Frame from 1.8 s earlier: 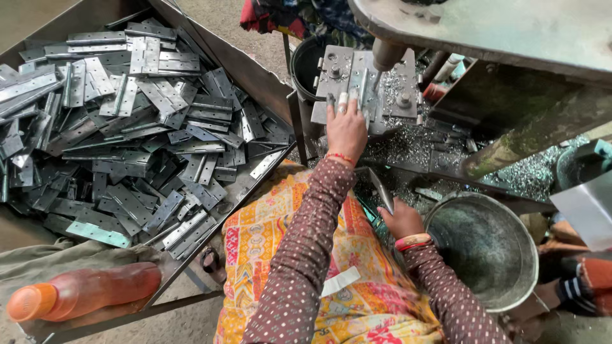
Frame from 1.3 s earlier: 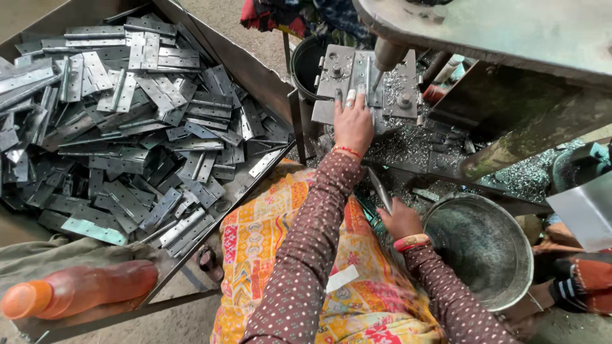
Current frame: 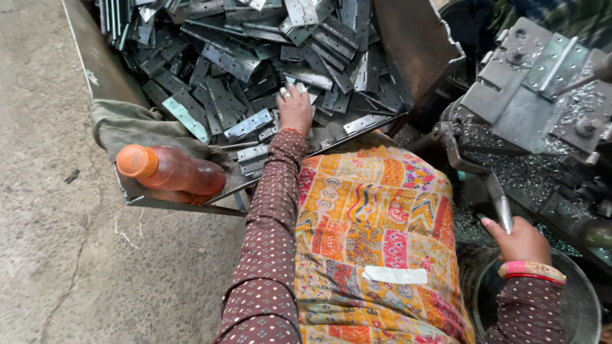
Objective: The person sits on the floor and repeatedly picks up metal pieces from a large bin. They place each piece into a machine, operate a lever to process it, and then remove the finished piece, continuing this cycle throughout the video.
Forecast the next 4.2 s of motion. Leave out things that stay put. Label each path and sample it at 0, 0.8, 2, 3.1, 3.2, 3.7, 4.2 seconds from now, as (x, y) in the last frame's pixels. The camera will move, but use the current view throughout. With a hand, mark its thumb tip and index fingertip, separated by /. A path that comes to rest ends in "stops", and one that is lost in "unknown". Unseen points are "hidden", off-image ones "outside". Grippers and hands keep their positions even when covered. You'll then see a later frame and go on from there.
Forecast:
steel machine lever: (495, 191) (485, 201) (472, 206) (479, 198) (468, 210) (500, 202) (500, 202)
steel hinge: (557, 67) (557, 67) (565, 52) hidden hidden hidden hidden
steel hinge: (300, 92) (529, 110) (530, 101) (551, 72) (548, 74) (537, 145) (521, 122)
left hand: (311, 108)/(298, 90) (509, 142)/(510, 119) (511, 124)/(505, 116) (517, 106)/(509, 108) (517, 106)/(508, 107) (502, 168)/(512, 155) (522, 138)/(532, 120)
right hand: (485, 220)/(503, 238) (473, 221)/(493, 231) (460, 227)/(479, 230) (463, 224)/(481, 231) (458, 223)/(474, 231) (522, 202)/(542, 207) (537, 206)/(556, 211)

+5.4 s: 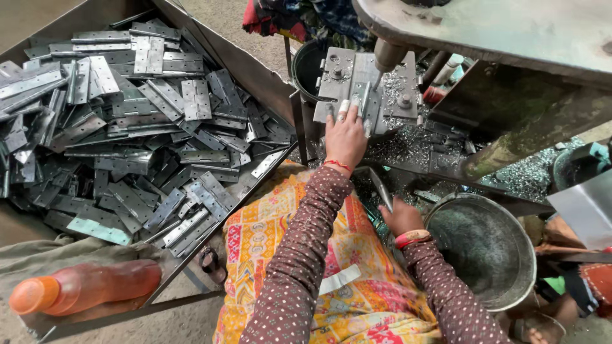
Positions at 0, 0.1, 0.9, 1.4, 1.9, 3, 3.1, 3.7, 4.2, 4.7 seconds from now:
steel machine lever: (380, 188) (380, 180) (383, 166) (382, 167) (396, 181) (394, 173) (396, 174) (392, 177) (385, 167) (381, 179)
steel hinge: (364, 104) (364, 99) (368, 80) (365, 72) (366, 69) (366, 69) (366, 69) (366, 69) (366, 69) (364, 59)
steel hinge: hidden hidden hidden hidden hidden (240, 139) (238, 139) (333, 101) (366, 115) (364, 102)
left hand: (361, 125)/(358, 119) (359, 128)/(358, 123) (363, 111)/(363, 111) (360, 109)/(359, 112) (330, 121)/(334, 104) (253, 160)/(253, 144) (252, 159)/(253, 146) (340, 137)/(345, 123) (371, 140)/(362, 129) (359, 129)/(356, 124)
right hand: (379, 206)/(395, 204) (379, 204)/(394, 202) (384, 195)/(404, 193) (382, 193)/(402, 191) (391, 199)/(410, 203) (396, 195)/(416, 203) (397, 196)/(417, 205) (388, 195)/(408, 197) (384, 187)/(405, 186) (380, 202)/(398, 198)

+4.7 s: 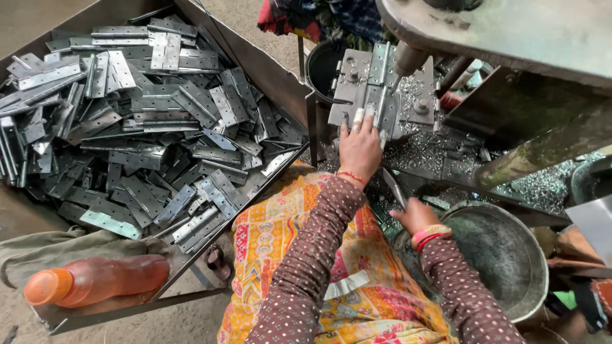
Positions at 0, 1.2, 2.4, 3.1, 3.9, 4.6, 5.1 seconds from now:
steel machine lever: (393, 186) (396, 173) (402, 180) (402, 180) (402, 180) (393, 180) (394, 176)
steel hinge: (382, 108) (384, 76) (372, 116) (378, 126) (381, 117) (378, 94) (384, 80)
left hand: (375, 136)/(372, 131) (378, 106)/(375, 109) (391, 127)/(386, 119) (377, 137)/(371, 133) (381, 140)/(374, 143) (378, 118)/(373, 115) (383, 115)/(380, 115)
right hand: (391, 209)/(410, 207) (397, 202)/(419, 200) (432, 168)/(449, 165) (425, 169)/(438, 170) (418, 173)/(427, 174) (393, 203)/(410, 197) (393, 203)/(412, 200)

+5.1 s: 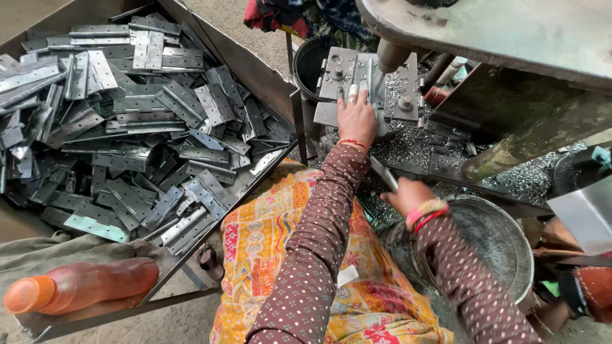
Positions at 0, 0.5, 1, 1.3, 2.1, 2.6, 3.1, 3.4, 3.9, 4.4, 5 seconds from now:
steel machine lever: (382, 172) (380, 171) (392, 178) (391, 178) (387, 179) (384, 173) (385, 175) (381, 192) (376, 192) (377, 188) (393, 178)
steel hinge: (369, 79) (365, 71) (371, 72) (371, 72) (371, 72) (368, 59) hidden hidden hidden hidden hidden
steel hinge: (214, 103) (214, 103) (214, 103) (218, 104) (365, 123) (368, 105) (366, 103) (367, 98) (364, 86) (364, 69) (371, 130)
left hand: (369, 113)/(367, 113) (360, 109)/(360, 111) (291, 113)/(282, 99) (244, 117)/(233, 100) (349, 135)/(337, 117) (371, 131)/(365, 127) (365, 130)/(360, 126) (362, 126)/(360, 120) (365, 122)/(363, 117) (358, 97)/(358, 99) (368, 147)/(368, 136)
right hand: (383, 199)/(401, 195) (383, 199)/(400, 195) (394, 202)/(413, 206) (395, 201)/(416, 207) (388, 201)/(407, 202) (386, 198)/(405, 196) (387, 199)/(405, 198) (379, 212)/(394, 213) (377, 208)/(393, 209) (377, 203)/(392, 207) (405, 156)/(421, 153)

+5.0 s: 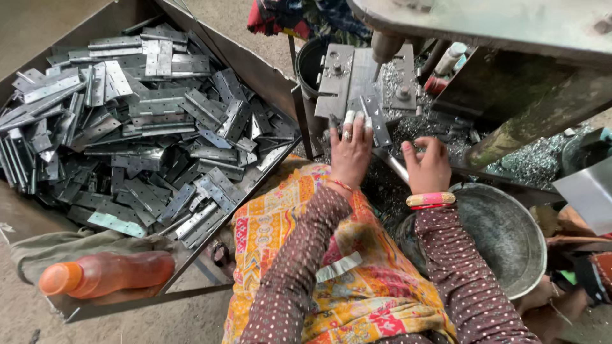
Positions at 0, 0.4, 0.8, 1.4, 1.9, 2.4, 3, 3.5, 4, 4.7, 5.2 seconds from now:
steel machine lever: (394, 165) (394, 165) (394, 165) (379, 175) (377, 172) (377, 179) (382, 175) (390, 167) (386, 164) stops
steel hinge: (368, 119) (364, 98) (359, 103) (356, 93) (356, 80) (361, 73) (359, 59) (364, 65) stops
steel hinge: (235, 119) (235, 119) (235, 119) (235, 119) (235, 119) (235, 119) (235, 119) (232, 115) (238, 116) (240, 122) (339, 100)
left hand: (366, 136)/(365, 126) (374, 112)/(371, 109) (361, 124)/(355, 111) (354, 117)/(350, 112) (352, 114)/(351, 109) (357, 110)/(356, 107) (355, 112)/(354, 114) (246, 128)/(240, 119) (256, 129)/(253, 127) (230, 123)/(225, 116) (354, 115)/(332, 96)
right hand: (402, 143)/(419, 141) (407, 146)/(425, 142) (398, 148)/(415, 146) (377, 203)/(394, 188) (376, 202)/(390, 195) (376, 205)/(392, 200) (380, 198)/(396, 195) (393, 189)/(415, 193) (388, 187)/(410, 191) (386, 192)/(406, 192) (383, 186)/(402, 187)

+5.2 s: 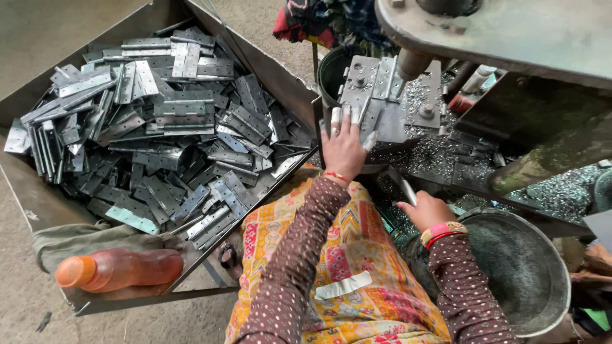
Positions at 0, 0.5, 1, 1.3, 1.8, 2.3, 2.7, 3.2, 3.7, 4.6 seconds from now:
steel machine lever: (403, 184) (397, 177) (399, 176) (392, 198) (391, 198) (393, 195) (395, 172) (401, 181) (401, 181) (398, 176)
steel hinge: (389, 78) (385, 74) (389, 63) hidden hidden hidden hidden hidden hidden hidden
steel hinge: (363, 116) (381, 112) (380, 101) (377, 107) (378, 95) (379, 76) (380, 92) (393, 121) (375, 118) (379, 113)
left hand: (376, 130)/(355, 109) (381, 129)/(376, 120) (375, 131)/(373, 129) (374, 130)/(372, 126) (379, 121)/(377, 118) (377, 105)/(376, 107) (377, 128)/(374, 129) (394, 137)/(391, 131) (382, 137)/(368, 131) (380, 137)/(377, 132)
right hand: (399, 203)/(419, 205) (395, 201)/(417, 198) (398, 202)/(419, 200) (389, 220)/(405, 220) (391, 219)/(407, 220) (390, 214)/(408, 214) (402, 175)/(421, 170) (419, 167)/(440, 161) (419, 166)/(435, 163) (396, 201)/(416, 196)

